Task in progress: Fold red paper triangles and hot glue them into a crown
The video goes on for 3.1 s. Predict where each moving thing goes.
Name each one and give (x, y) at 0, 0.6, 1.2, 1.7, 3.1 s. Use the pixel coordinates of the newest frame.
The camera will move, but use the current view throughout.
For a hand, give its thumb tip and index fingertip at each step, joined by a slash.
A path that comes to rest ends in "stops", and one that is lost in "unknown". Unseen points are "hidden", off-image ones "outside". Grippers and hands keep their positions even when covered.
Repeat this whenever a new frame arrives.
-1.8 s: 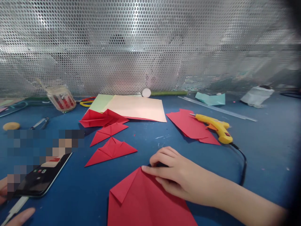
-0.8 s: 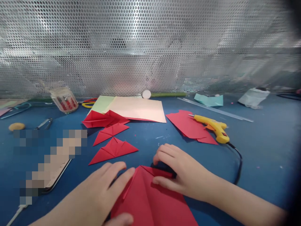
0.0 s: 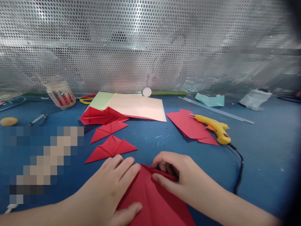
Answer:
left hand: (138, 202)/(139, 168) (136, 202)/(144, 175) (133, 200)/(151, 176) (132, 198)/(153, 181) (131, 201)/(157, 188)
right hand: (159, 175)/(154, 173) (156, 180)/(150, 187) (163, 198)/(152, 195) (158, 209)/(146, 211) (174, 196)/(158, 218)

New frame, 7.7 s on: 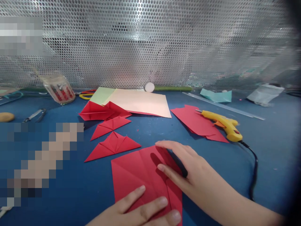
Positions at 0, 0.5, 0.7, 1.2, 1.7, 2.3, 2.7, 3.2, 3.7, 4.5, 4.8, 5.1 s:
right hand: (163, 161)/(156, 147) (165, 164)/(157, 142) (167, 162)/(155, 144) (168, 163)/(153, 151) (162, 178)/(146, 175) (161, 180)/(145, 176) (161, 181)/(145, 175) (159, 184)/(143, 178) (160, 184)/(143, 178) (159, 182)/(140, 169) (158, 180)/(138, 159) (159, 182)/(138, 160)

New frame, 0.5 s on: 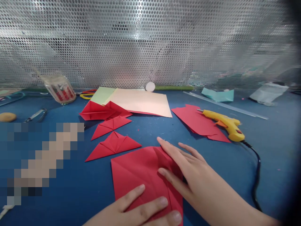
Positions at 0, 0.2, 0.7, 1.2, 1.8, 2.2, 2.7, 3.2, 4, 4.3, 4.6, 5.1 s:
right hand: (165, 164)/(157, 141) (168, 161)/(156, 144) (169, 162)/(153, 151) (162, 177)/(147, 175) (161, 180)/(146, 175) (161, 180)/(146, 175) (160, 184)/(144, 177) (160, 184)/(143, 178) (159, 182)/(141, 168) (158, 180)/(139, 159) (159, 181)/(138, 160) (163, 184)/(136, 160)

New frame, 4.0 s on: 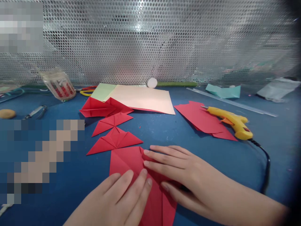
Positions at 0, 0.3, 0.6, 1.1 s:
right hand: (162, 181)/(143, 167) (161, 179)/(141, 157) (162, 180)/(140, 158) (166, 183)/(138, 158)

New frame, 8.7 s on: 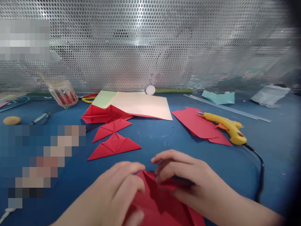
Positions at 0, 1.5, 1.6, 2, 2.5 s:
red paper sheet with folded corners: (158, 206) (175, 193) (177, 193) (169, 182) (165, 203)
right hand: (167, 179)/(157, 187) (178, 174)/(166, 167) (176, 173)/(165, 169) (174, 159)/(167, 146) (182, 171)/(167, 177)

